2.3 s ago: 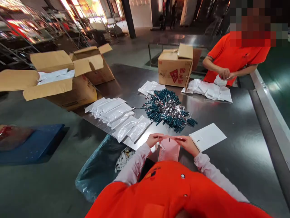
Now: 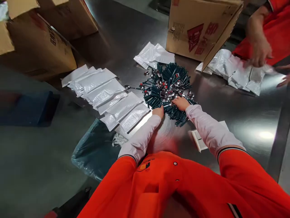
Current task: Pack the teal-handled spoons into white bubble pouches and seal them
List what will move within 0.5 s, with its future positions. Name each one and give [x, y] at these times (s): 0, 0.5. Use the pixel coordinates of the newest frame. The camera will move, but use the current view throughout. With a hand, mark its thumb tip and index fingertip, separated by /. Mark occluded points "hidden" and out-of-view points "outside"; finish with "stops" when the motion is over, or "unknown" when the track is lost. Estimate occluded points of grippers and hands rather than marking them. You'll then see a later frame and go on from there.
left hand: [163, 110]/[162, 108] [158, 104]/[155, 101]

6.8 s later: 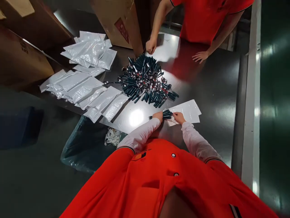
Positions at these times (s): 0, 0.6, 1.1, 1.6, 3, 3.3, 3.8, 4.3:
white bubble pouch: [184, 112] [191, 111] [184, 118] [172, 139] [167, 149] [165, 149] [163, 142] [164, 142]
left hand: [163, 118]/[161, 115] [167, 119]/[167, 107] [165, 119]/[164, 113] [172, 127]/[188, 116] [169, 131]/[169, 127] [167, 129]/[167, 126] [141, 115]/[144, 117] [157, 128]/[157, 125]
right hand: [173, 114]/[172, 115] [171, 113]/[170, 111] [167, 116]/[166, 113] [158, 127]/[158, 123] [166, 133]/[163, 131] [165, 132]/[164, 129] [167, 129]/[167, 130] [170, 129]/[169, 127]

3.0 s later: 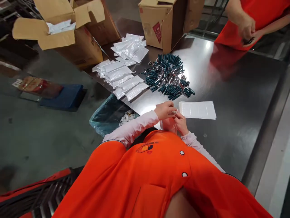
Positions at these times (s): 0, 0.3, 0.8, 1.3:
left hand: [175, 114]/[176, 111] [173, 111]/[174, 109] [154, 91]/[157, 96] [165, 111]/[165, 110]
right hand: [172, 114]/[170, 114] [171, 113]/[171, 113] [174, 111]/[174, 116] [176, 114]/[176, 113]

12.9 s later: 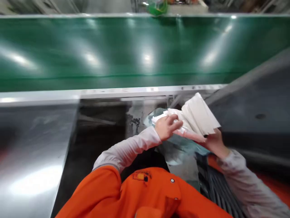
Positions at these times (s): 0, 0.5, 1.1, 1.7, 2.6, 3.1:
stack of empty white pouches: [190, 121] [44, 118] outside outside outside outside
left hand: [178, 127]/[181, 123] [10, 157]/[27, 140] outside outside [26, 211]/[20, 208] outside

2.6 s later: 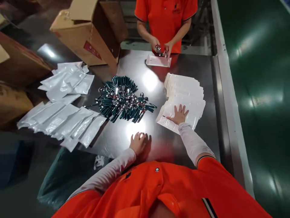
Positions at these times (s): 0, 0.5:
left hand: [143, 143]/[146, 135] [133, 151]/[133, 144]
right hand: [167, 116]/[176, 105] [160, 119]/[161, 115]

